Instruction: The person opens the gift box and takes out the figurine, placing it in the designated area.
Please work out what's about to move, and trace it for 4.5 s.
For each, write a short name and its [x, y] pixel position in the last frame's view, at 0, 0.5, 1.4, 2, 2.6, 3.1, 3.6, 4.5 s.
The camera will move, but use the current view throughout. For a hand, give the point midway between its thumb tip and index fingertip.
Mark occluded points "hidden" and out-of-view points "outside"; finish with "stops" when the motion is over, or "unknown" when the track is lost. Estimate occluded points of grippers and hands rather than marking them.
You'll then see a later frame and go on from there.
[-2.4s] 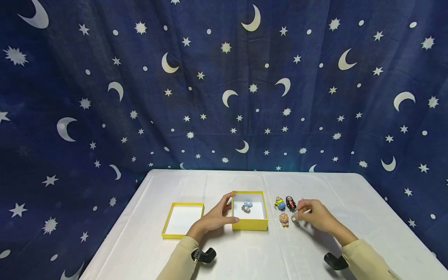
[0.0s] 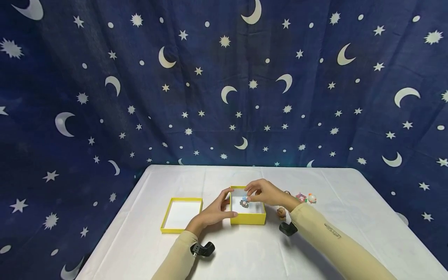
small gray figurine: [244, 204] [244, 204] [244, 204] [242, 202] [242, 203] [243, 203] [242, 201] [245, 192]
right hand: [247, 197] [247, 200] [245, 203] [243, 203] [243, 205] [244, 208] [243, 205] [246, 194]

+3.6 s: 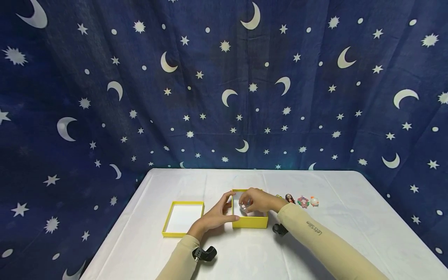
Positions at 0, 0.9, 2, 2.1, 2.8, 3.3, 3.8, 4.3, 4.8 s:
small gray figurine: [244, 206] [247, 197] [260, 193] [261, 193] [273, 202] [281, 207] [291, 208] [301, 206] [305, 208]
right hand: [244, 210] [247, 199] [260, 195] [262, 195] [274, 204] [281, 209] [292, 209] [303, 207] [307, 210]

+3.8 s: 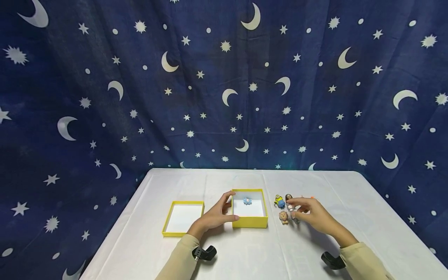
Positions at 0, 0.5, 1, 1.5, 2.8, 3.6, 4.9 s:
small gray figurine: [290, 208] [301, 206] [305, 207] [307, 213] [307, 218] [306, 218] hidden
right hand: [292, 208] [302, 206] [307, 210] [307, 215] [308, 219] [305, 213] [286, 219]

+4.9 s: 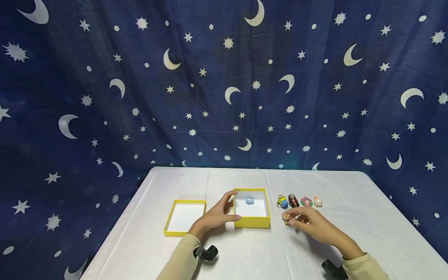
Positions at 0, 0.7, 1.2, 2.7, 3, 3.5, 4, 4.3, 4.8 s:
light blue figurine: [249, 201] [249, 201] [249, 201] [249, 201] [249, 201] [245, 203] [242, 205] stops
right hand: [289, 220] [277, 207] [264, 201] [249, 206] [248, 206] [246, 206] [243, 207] stops

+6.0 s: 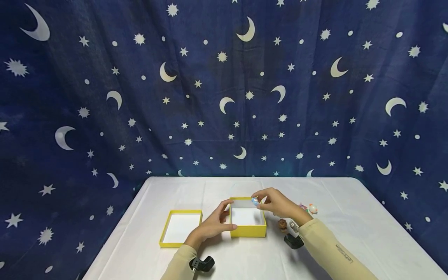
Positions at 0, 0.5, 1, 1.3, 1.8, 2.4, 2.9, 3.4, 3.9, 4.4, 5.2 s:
light blue figurine: [255, 202] [270, 202] [281, 202] [287, 202] [300, 201] [310, 210] [315, 217] [316, 221] stops
right hand: [255, 203] [270, 203] [282, 203] [289, 203] [300, 203] [311, 212] [318, 218] [319, 222] stops

